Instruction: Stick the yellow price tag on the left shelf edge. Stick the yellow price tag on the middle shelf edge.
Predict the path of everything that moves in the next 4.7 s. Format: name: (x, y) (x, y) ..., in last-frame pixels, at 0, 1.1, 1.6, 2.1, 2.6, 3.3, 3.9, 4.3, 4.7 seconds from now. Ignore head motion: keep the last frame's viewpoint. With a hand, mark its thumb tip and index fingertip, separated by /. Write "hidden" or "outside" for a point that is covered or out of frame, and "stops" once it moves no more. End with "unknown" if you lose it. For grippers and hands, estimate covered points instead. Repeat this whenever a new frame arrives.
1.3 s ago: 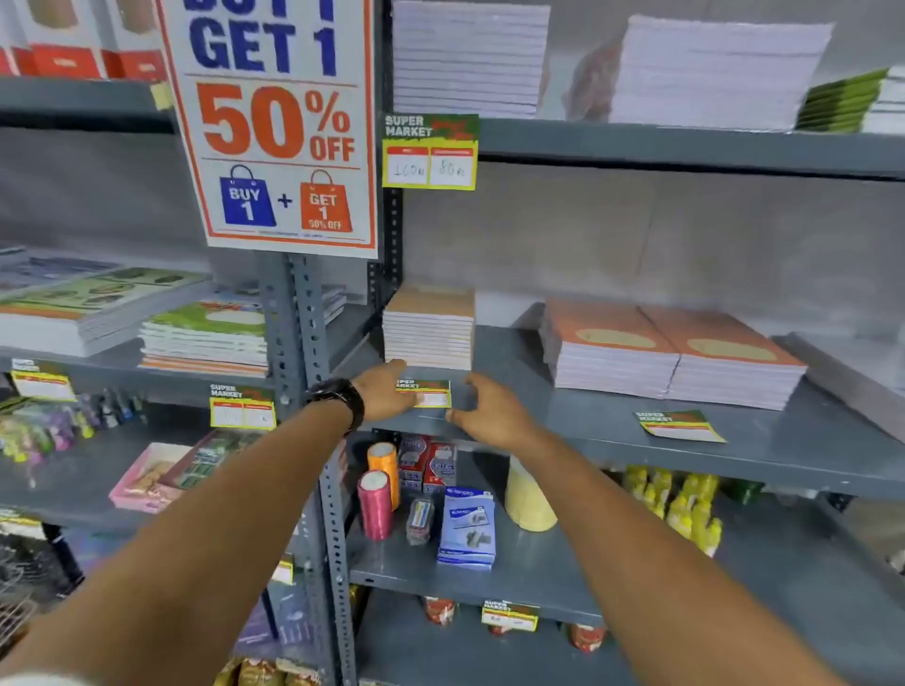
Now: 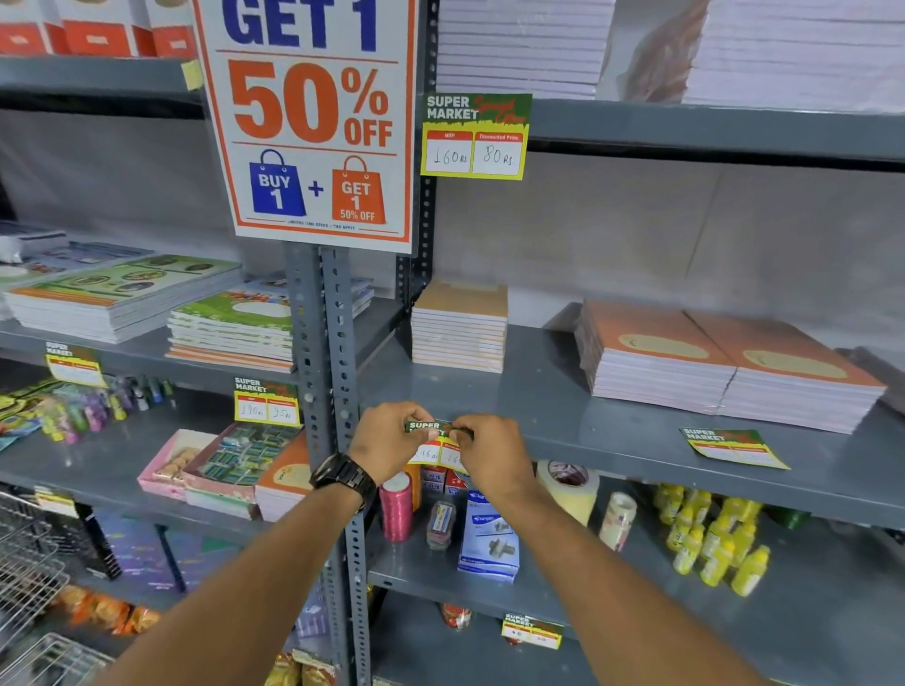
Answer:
yellow and green price tag: (734, 447) (734, 447) (734, 447) (691, 442) (726, 480) (730, 500) (733, 501) (730, 500) (740, 502)
left hand: (435, 433)/(431, 431) (422, 420)/(416, 408) (546, 424)/(527, 408) (722, 447)/(702, 442) (782, 481)/(775, 468) (765, 491)/(755, 487) (762, 486)/(732, 467) (736, 487)/(723, 465) (735, 487)/(719, 464)
right hand: (459, 427)/(451, 430) (455, 434)/(456, 411) (676, 421)/(676, 416) (757, 454)/(748, 421) (810, 481)/(804, 475) (794, 507)/(788, 498) (793, 502)/(807, 496) (759, 492)/(796, 485) (781, 499)/(794, 484)

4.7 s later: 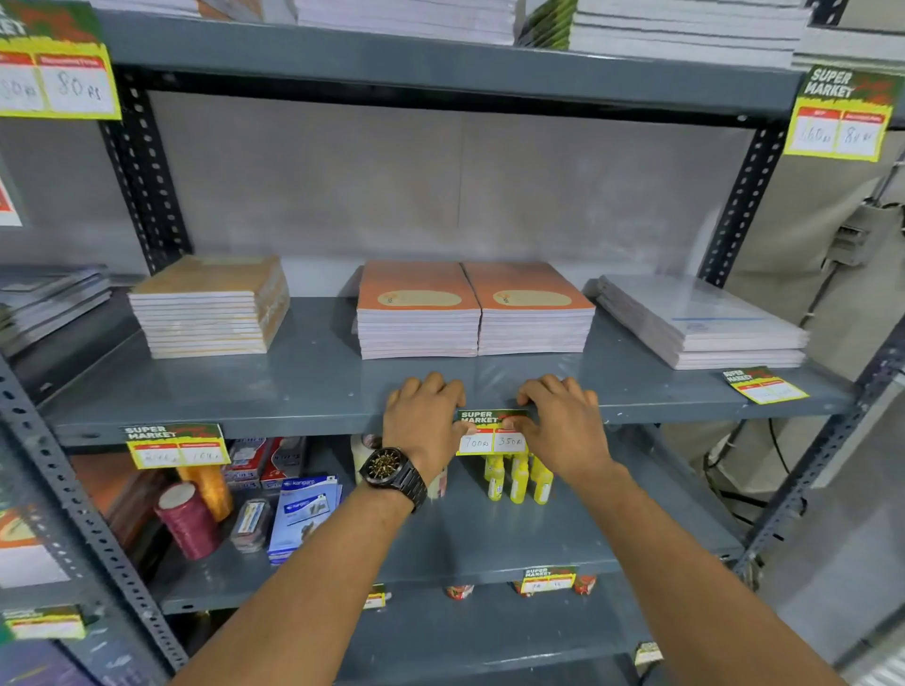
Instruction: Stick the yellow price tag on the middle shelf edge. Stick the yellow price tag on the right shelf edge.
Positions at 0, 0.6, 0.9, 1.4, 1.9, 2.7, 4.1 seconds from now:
yellow and green price tag: (491, 431) (501, 434) (504, 433) (518, 433) stops
yellow and green price tag: (764, 385) (764, 385) (764, 385) (769, 386) (775, 380) (780, 427) (779, 420)
left hand: (472, 421)/(459, 402) (508, 434)/(465, 407) (511, 422)/(466, 409) (734, 403)/(679, 392) (761, 368)/(756, 371) (776, 406)/(759, 413) (774, 402)/(740, 392)
right hand: (512, 422)/(521, 406) (577, 460)/(564, 411) (674, 448)/(661, 409) (800, 376)/(804, 370) (784, 379)/(784, 358) (796, 409)/(797, 416) (781, 411)/(799, 396)

